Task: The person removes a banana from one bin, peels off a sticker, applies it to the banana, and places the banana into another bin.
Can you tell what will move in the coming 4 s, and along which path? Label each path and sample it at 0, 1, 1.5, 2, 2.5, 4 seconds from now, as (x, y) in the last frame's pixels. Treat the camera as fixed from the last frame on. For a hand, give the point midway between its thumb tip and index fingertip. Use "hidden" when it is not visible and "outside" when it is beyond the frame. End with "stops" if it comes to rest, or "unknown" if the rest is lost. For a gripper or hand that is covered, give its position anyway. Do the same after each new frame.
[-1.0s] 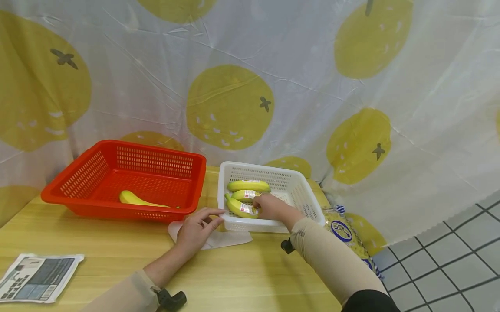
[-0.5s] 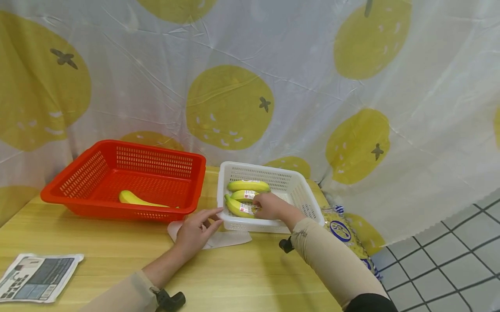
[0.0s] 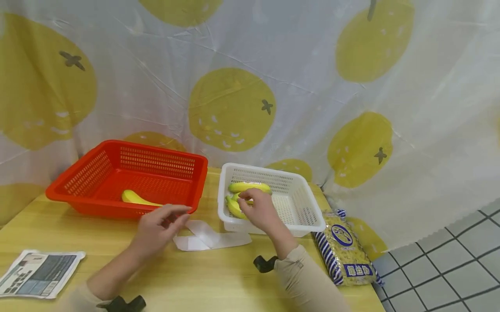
yellow banana: (141, 201) (141, 201) (148, 202) (152, 203) (157, 201) (202, 245)
left hand: (183, 215) (127, 196) (132, 195) (132, 189) (135, 182) (166, 234)
right hand: (232, 199) (182, 213) (182, 213) (182, 214) (182, 213) (234, 229)

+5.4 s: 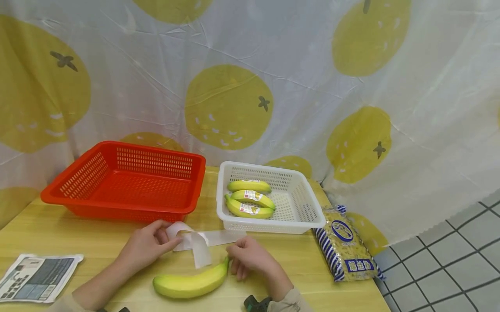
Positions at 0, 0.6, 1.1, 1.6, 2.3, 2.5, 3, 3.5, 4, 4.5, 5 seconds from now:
white sticker backing strip: (198, 241) (197, 243) (199, 240) (186, 234) (193, 238) (193, 240) (195, 235) (196, 237) (195, 236) (193, 230) (194, 228)
left hand: (171, 237) (173, 245) (168, 242) (163, 241) (183, 245) (184, 252) (179, 249) (178, 244) (188, 248) (191, 255) (189, 254)
right hand: (221, 258) (207, 254) (207, 257) (202, 260) (205, 247) (202, 248) (206, 245) (207, 249) (204, 244) (192, 253) (193, 252)

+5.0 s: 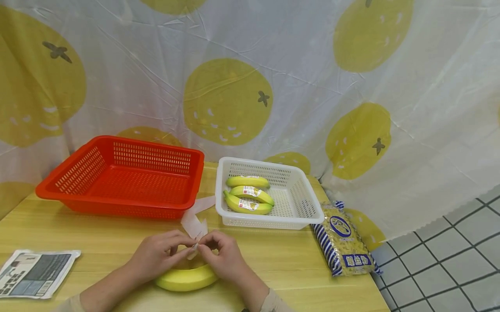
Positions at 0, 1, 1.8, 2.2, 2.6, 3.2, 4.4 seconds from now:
left hand: (188, 250) (187, 251) (185, 251) (185, 248) (185, 245) (184, 244) (178, 242)

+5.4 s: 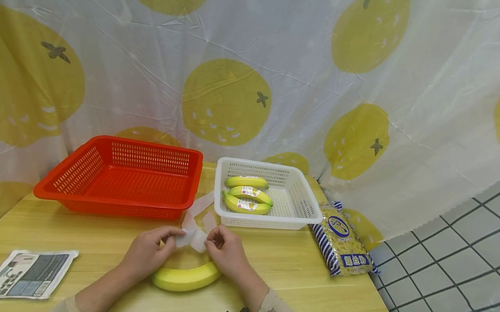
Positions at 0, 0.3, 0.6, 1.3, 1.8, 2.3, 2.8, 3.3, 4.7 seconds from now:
yellow banana: (185, 279) (185, 279) (185, 279) (185, 279) (185, 279) (185, 279) (185, 279) (187, 279) (193, 260)
white sticker backing strip: (198, 227) (199, 226) (199, 221) (196, 215) stops
printed fruit label sticker: (185, 237) (185, 236) (186, 235) (190, 239) (187, 242) (191, 241) (192, 252) (190, 275) (194, 259)
left hand: (172, 238) (170, 236) (169, 236) (177, 242) (182, 245) (179, 239) (181, 251) (180, 268) (186, 260)
right hand: (201, 242) (203, 242) (202, 240) (194, 244) (189, 248) (199, 240) (197, 246) (193, 266) (189, 257)

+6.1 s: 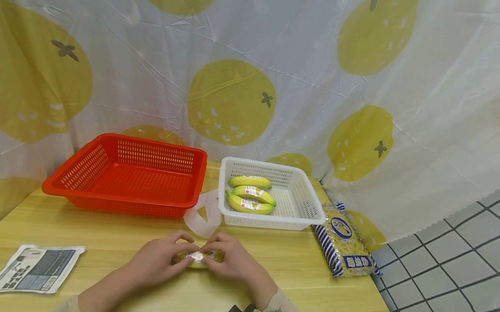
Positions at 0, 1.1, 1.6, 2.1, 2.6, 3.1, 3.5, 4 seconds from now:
yellow banana: (197, 259) (207, 261) (240, 276) (263, 223) (248, 207) (248, 212) stops
printed fruit label sticker: (198, 257) (213, 260) (244, 276) (271, 226) (251, 207) (249, 213) stops
left hand: (190, 257) (189, 245) (221, 210) stops
right hand: (196, 259) (217, 260) (247, 279) (269, 233) (254, 211) (252, 216) (253, 215) (249, 206)

